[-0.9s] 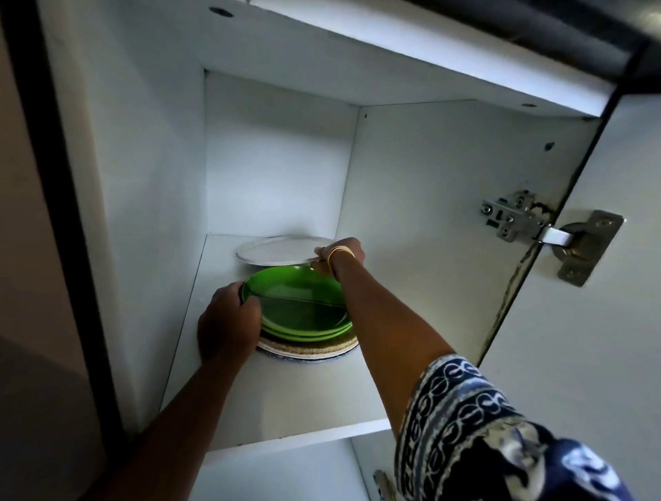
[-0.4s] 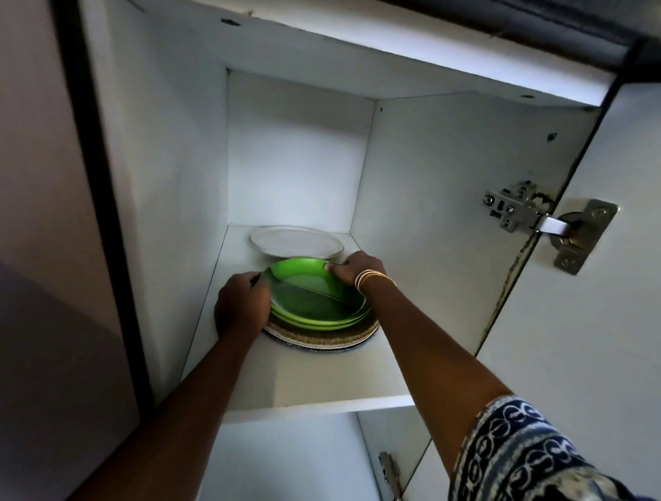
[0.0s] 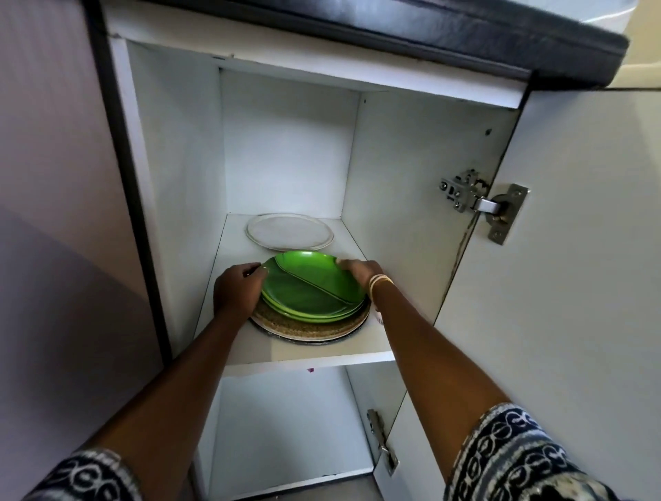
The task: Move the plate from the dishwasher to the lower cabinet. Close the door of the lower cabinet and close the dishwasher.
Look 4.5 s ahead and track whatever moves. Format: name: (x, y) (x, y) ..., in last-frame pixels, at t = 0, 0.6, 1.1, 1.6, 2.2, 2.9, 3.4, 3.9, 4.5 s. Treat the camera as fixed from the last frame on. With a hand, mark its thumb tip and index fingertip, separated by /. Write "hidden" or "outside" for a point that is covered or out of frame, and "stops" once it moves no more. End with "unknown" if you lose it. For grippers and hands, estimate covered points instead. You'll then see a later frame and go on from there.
stack of plates with green plate on top: (311, 292) (313, 293) (313, 295) (313, 271) (313, 271) (313, 271) (313, 271) hidden hidden
lower cabinet door: (563, 300) (563, 300) (563, 300) (563, 300) (563, 300) (484, 425) (377, 345) (365, 324) (350, 336)
left hand: (265, 267)/(264, 269) (268, 273)/(267, 265) (273, 268)/(269, 265) (355, 307)/(310, 258) unknown
right hand: (336, 259)/(349, 269) (345, 281)/(342, 274) (331, 257)/(339, 268) (383, 310)/(392, 311) unknown

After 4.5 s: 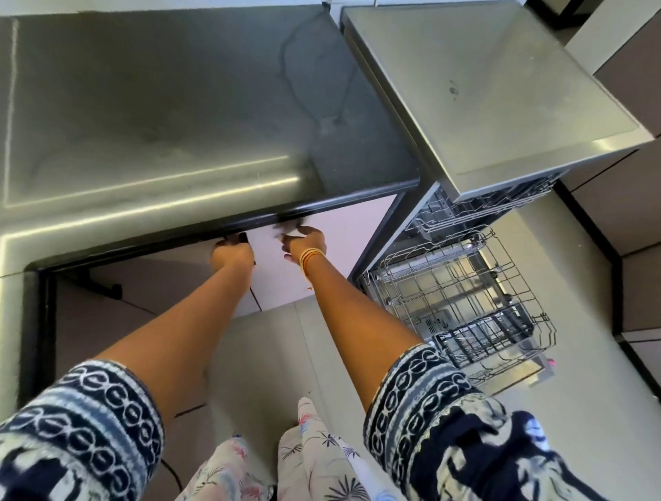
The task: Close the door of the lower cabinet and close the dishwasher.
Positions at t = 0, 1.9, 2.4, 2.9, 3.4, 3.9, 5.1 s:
lower cabinet door: (320, 248) (369, 251) stops
lower dishwasher wire rack: (462, 305) (433, 270) (424, 248) (414, 225) (419, 240) stops
steel dishwasher door: (465, 331) (465, 331) (465, 331) (465, 331) (465, 331) (443, 323) (533, 304)
left hand: (248, 250)/(249, 252) (415, 303)/(414, 293) unknown
right hand: (281, 242)/(297, 237) (452, 319)/(457, 325) unknown

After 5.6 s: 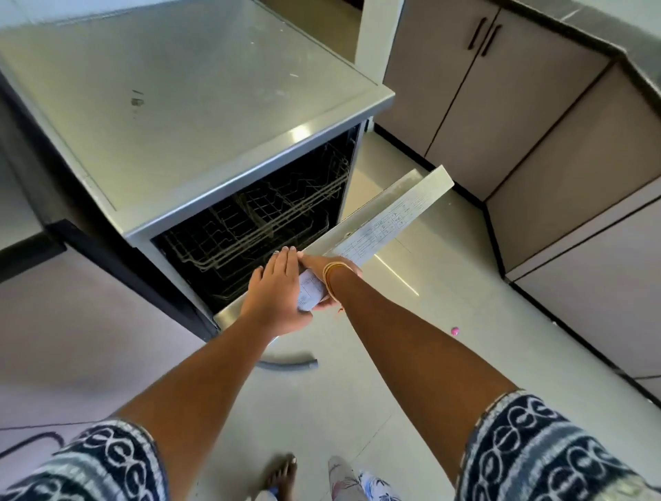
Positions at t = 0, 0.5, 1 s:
steel dishwasher door: (346, 243) (317, 235) (290, 207)
left hand: (308, 311)/(291, 248) (296, 282)/(311, 240) (239, 198)/(245, 159)
right hand: (291, 248)/(320, 276) (325, 246)/(338, 210) (290, 186)/(298, 163)

